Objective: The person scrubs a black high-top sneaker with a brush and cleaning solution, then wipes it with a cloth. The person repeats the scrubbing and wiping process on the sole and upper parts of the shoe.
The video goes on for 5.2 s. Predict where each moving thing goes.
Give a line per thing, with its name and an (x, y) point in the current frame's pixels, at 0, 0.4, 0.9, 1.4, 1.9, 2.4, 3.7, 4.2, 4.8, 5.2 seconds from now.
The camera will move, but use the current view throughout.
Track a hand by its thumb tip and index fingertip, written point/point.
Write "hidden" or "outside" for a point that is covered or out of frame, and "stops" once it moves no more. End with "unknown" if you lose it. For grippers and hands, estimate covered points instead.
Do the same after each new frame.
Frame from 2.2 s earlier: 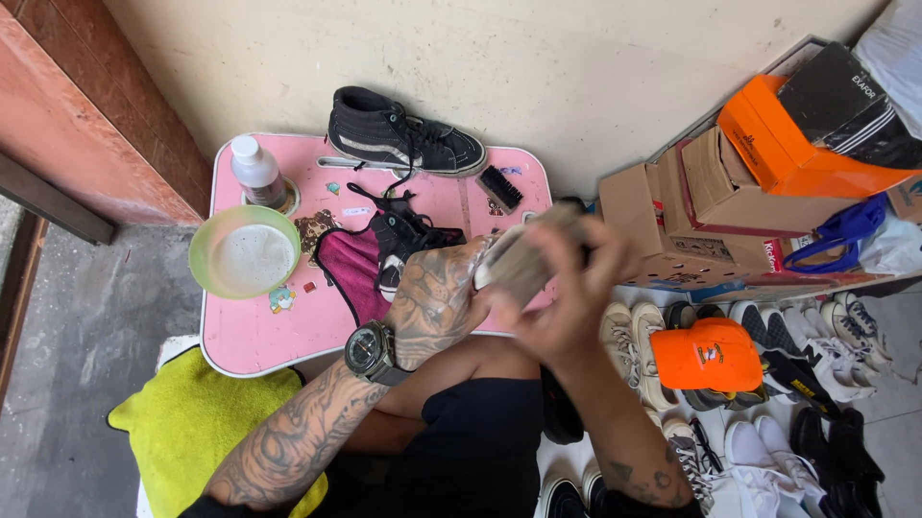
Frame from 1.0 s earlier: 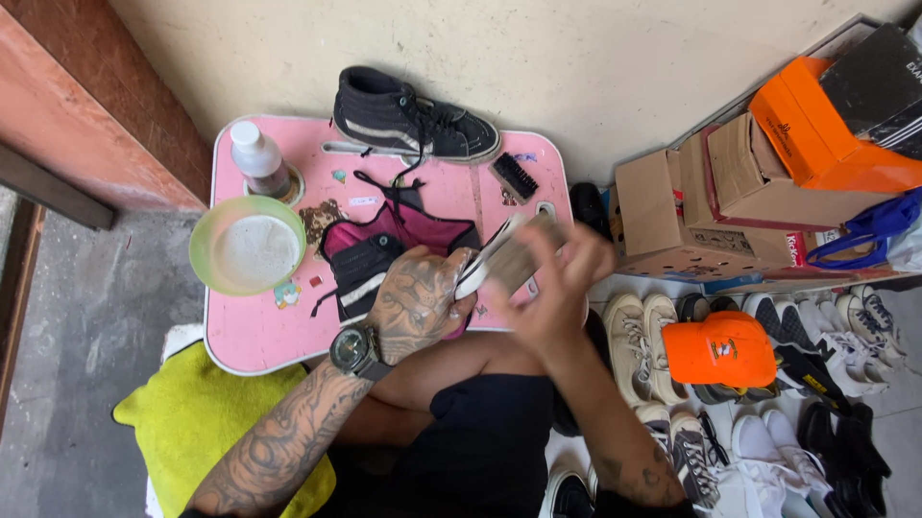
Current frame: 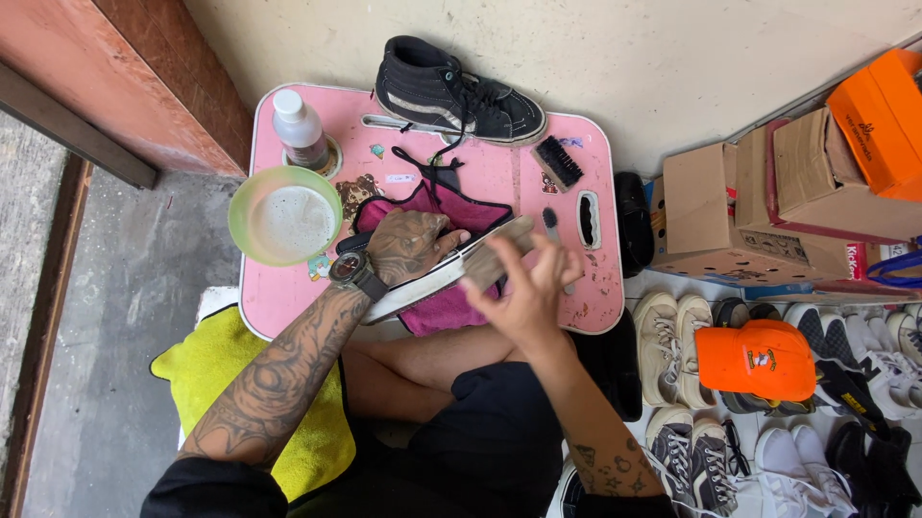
black high-top sneaker: (432, 273) (430, 275) (441, 269) (452, 275) (472, 256) (467, 256) (467, 247) (468, 249) (459, 253) (461, 256)
wooden scrub brush: (498, 252) (497, 237) (491, 232) (471, 216) (328, 184) (598, 216) (601, 237) stops
white toothbrush: (552, 227) (552, 227) (552, 227) (552, 227) (552, 227) (552, 227) (278, 220) (276, 224) (511, 241) (488, 250)
left hand: (467, 234)/(438, 241) (462, 231)/(435, 239) (466, 222)/(448, 230) (471, 206)/(457, 215) (488, 219)/(456, 223) (483, 218)/(452, 219) (461, 202)/(437, 213) (460, 199)/(435, 218) (475, 214)/(447, 209) (472, 224)/(451, 207)
right hand: (466, 284)/(490, 242) (460, 253)/(493, 218) (459, 256)/(487, 217) (447, 242)/(467, 190) (318, 208)/(331, 154) (582, 233)/(613, 205) (330, 240)/(312, 213) (337, 237)/(304, 206) (526, 240)/(517, 248) (479, 256)/(513, 245)

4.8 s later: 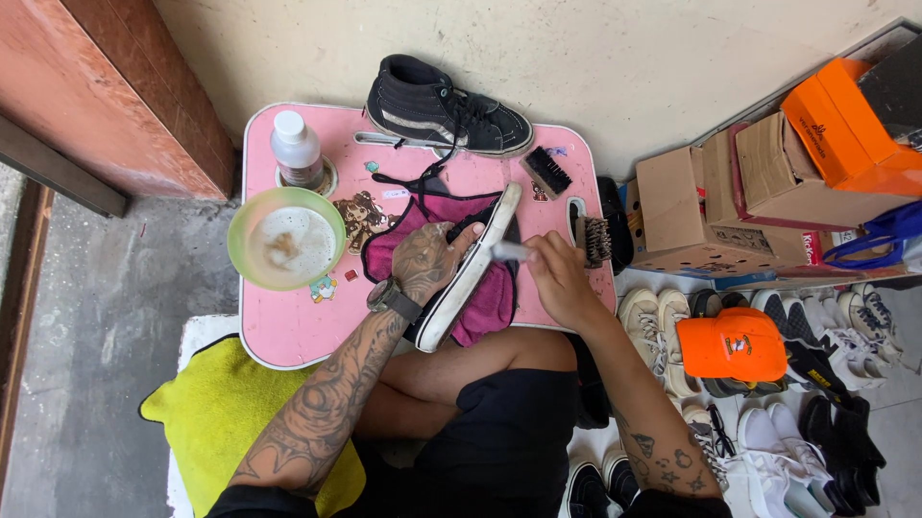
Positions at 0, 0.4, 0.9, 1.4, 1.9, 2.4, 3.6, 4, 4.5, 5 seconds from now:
white toothbrush: (521, 253) (499, 265) (479, 302) (471, 317) (478, 305) (517, 242) (465, 323) (516, 256) stops
right hand: (533, 251)/(522, 259) (486, 269)/(518, 256) (456, 307)/(495, 305) (455, 316)/(486, 312) (452, 312)/(488, 302) (497, 241)/(530, 238) (441, 332)/(479, 320) (495, 258)/(527, 262) (498, 260)/(534, 272) (497, 257)/(527, 249)

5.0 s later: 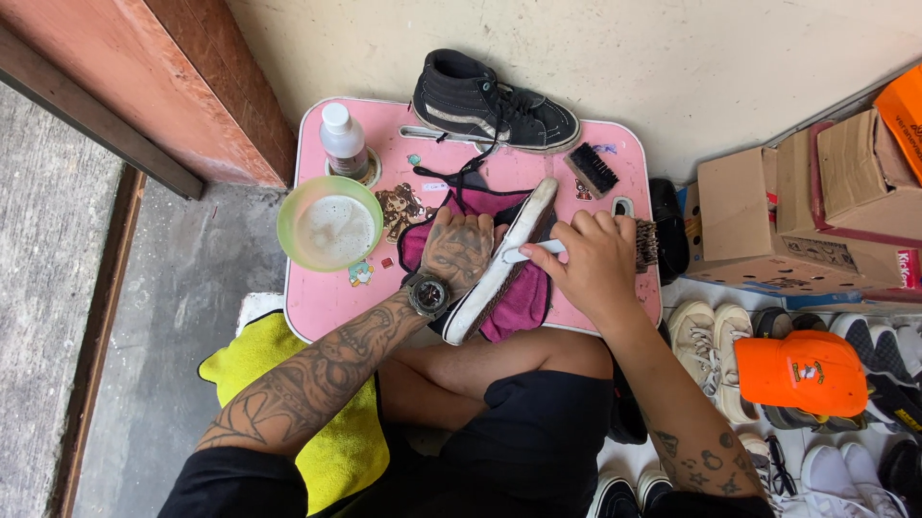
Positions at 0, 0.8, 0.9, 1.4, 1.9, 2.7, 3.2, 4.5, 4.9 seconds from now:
white toothbrush: (542, 249) (536, 246) (538, 249) (492, 298) (510, 285) (538, 203) (532, 216) (490, 295) (477, 313)
left hand: (508, 227)/(485, 232) (507, 227)/(485, 234) (506, 226)/(486, 234) (499, 224)/(477, 237) (495, 223)/(476, 235) (497, 221)/(476, 236) stops
right hand: (527, 251)/(559, 244) (523, 245)/(555, 247) (519, 248)/(557, 248) (467, 302)/(501, 295) (494, 279)/(533, 284) (526, 197)/(557, 212) (520, 209)/(550, 228) (487, 305)/(513, 302) (473, 322)/(502, 319)

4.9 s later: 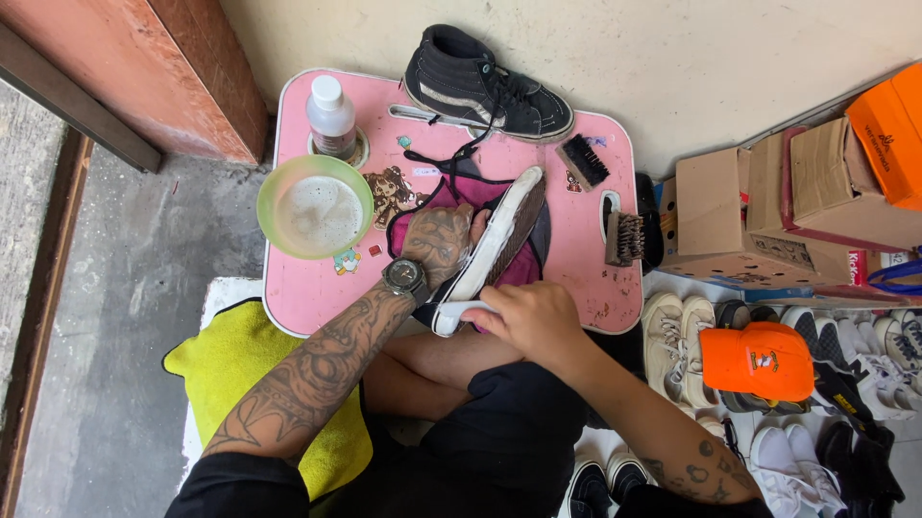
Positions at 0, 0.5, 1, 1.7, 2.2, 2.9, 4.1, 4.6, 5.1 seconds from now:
white toothbrush: (473, 307) (475, 310) (471, 314) (523, 246) (485, 300) (486, 288) (469, 330) (466, 343) (470, 304)
right hand: (469, 316)/(498, 312) (472, 322)/(498, 313) (464, 326)/(487, 317) (521, 257)/(548, 265) (482, 310)/(506, 310) (479, 299)/(503, 299) (455, 340)/(488, 327) (444, 355)/(477, 339) (453, 308)/(487, 303)

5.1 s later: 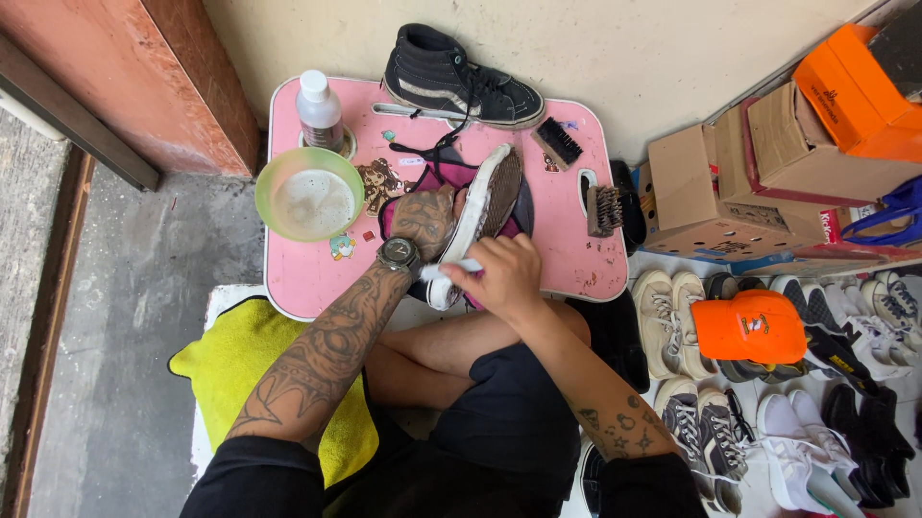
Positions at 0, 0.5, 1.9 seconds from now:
black high-top sneaker: (473, 224) (466, 226) (422, 226)
white toothbrush: (458, 268) (550, 182) (558, 233)
yellow-green microfiber cloth: (268, 388) (268, 388) (273, 427)
left hand: (456, 179)/(445, 204) (469, 187)/(443, 200) (210, 408)/(195, 430)
right hand: (442, 273)/(474, 269) (539, 179)/(561, 192) (333, 399)/(345, 407)

